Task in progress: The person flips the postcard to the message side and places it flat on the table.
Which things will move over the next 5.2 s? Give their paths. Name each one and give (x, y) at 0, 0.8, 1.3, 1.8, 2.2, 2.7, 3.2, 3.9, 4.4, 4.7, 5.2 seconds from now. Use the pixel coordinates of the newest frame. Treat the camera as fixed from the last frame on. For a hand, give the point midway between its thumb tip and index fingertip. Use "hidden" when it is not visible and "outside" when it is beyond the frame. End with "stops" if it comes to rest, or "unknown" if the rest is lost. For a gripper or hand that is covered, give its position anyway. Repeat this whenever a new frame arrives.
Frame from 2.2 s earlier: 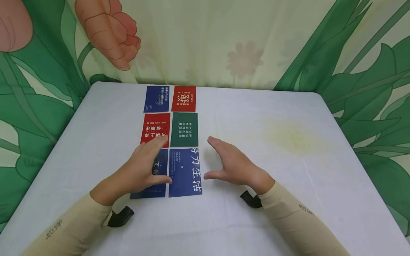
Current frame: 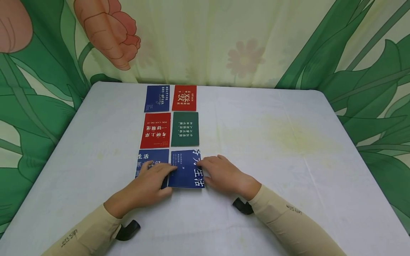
blue postcard with large white characters: (186, 169) (183, 170) (182, 160) (183, 161) (184, 166) (186, 166) (186, 169) (184, 172) stops
left hand: (175, 179) (169, 175) (168, 160) (170, 161) (174, 165) (175, 165) (175, 166) (174, 169) stops
right hand: (202, 173) (202, 170) (205, 163) (201, 162) (201, 162) (201, 161) (200, 163) (198, 166) stops

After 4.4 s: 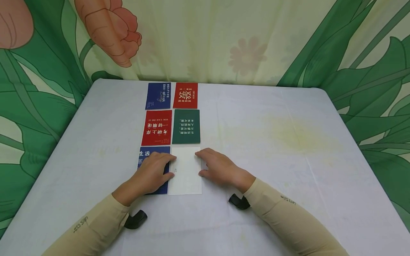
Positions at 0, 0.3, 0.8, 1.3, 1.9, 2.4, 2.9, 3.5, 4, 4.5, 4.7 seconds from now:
green postcard with white text: (186, 127) (186, 127) (186, 127) (186, 127) (186, 127) (186, 127) (186, 125) (186, 123) (187, 119) stops
left hand: (176, 168) (176, 169) (177, 168) (176, 142) (183, 134) (184, 134) (183, 131) (178, 129) (175, 121) (173, 117) (173, 116)
right hand: (199, 163) (200, 164) (199, 163) (206, 136) (196, 132) (196, 132) (199, 129) (200, 126) (202, 119) (205, 116) (204, 116)

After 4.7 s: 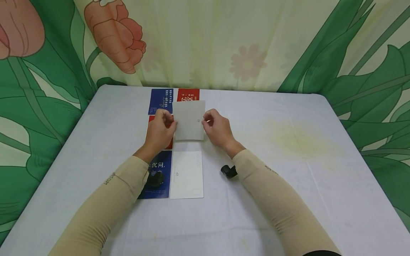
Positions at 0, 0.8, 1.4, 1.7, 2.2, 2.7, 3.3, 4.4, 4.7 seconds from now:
green postcard with white text: (189, 121) (189, 126) (188, 129) (188, 130) stops
left hand: (175, 120) (181, 123) (180, 129) (180, 131) (180, 133) (179, 134) (181, 134) (178, 108) (178, 104)
right hand: (206, 120) (203, 122) (200, 126) (200, 128) (199, 130) (199, 131) (198, 132) (201, 110) (199, 105)

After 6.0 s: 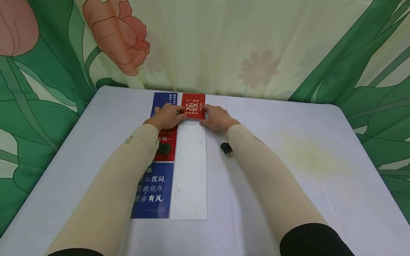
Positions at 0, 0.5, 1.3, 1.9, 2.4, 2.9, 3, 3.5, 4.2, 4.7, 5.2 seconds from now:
red postcard with one large character: (193, 107) (193, 106) (193, 102) (194, 98) (193, 100) (192, 104) (192, 104) (192, 106) (192, 108) stops
left hand: (187, 113) (182, 110) (182, 96) (184, 94) (186, 99) (186, 103) (186, 104) (186, 107) stops
right hand: (203, 114) (205, 110) (210, 95) (208, 95) (206, 99) (205, 103) (204, 104) (204, 108) (204, 111) stops

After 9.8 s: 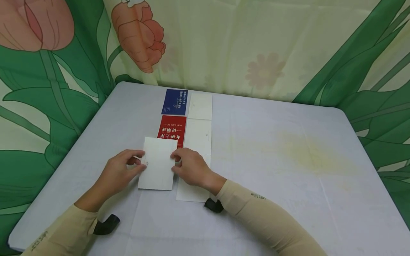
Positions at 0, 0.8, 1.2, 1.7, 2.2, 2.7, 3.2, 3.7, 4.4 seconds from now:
blue postcard with rows of text: (158, 164) (160, 170) (160, 171) stops
left hand: (145, 162) (149, 168) (150, 170) (151, 169) (152, 169) (151, 160) (158, 135) (165, 135) (164, 138)
right hand: (174, 164) (175, 170) (175, 171) (175, 170) (175, 171) (177, 160) (185, 135) (182, 135) (180, 140)

